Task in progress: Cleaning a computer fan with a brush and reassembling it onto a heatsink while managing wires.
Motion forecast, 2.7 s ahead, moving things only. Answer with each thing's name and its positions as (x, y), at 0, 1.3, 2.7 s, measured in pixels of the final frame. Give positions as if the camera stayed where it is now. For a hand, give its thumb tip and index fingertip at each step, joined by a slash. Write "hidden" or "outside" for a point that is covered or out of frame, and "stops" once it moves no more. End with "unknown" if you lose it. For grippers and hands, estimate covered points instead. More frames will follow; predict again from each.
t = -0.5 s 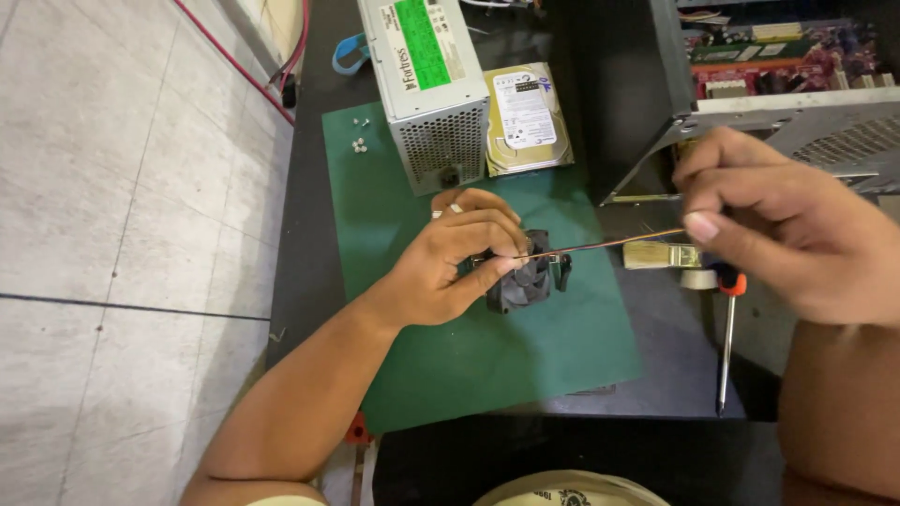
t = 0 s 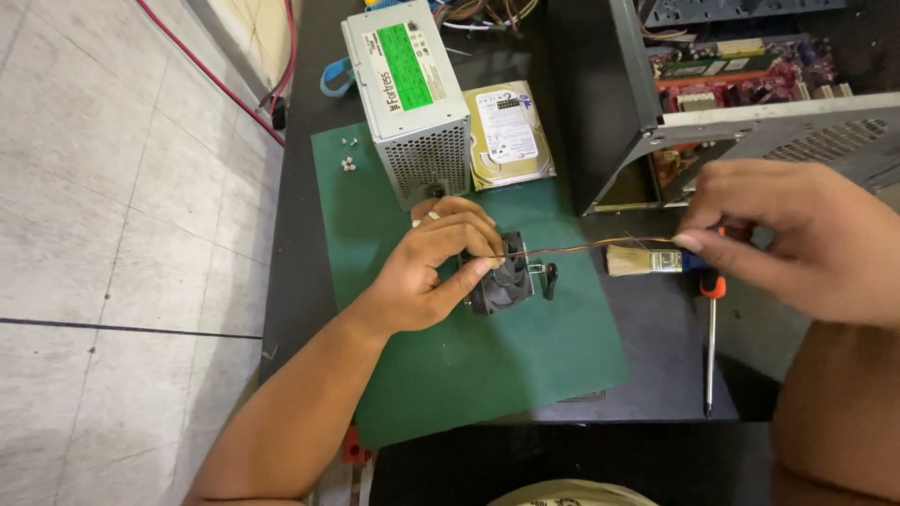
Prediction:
black computer fan with wires: (499, 275) (503, 268) (513, 290)
left hand: (494, 260)/(490, 273) (476, 238)/(489, 235) (477, 265)/(489, 267)
right hand: (684, 238)/(702, 256) (516, 319)/(510, 216) (544, 330)/(503, 248)

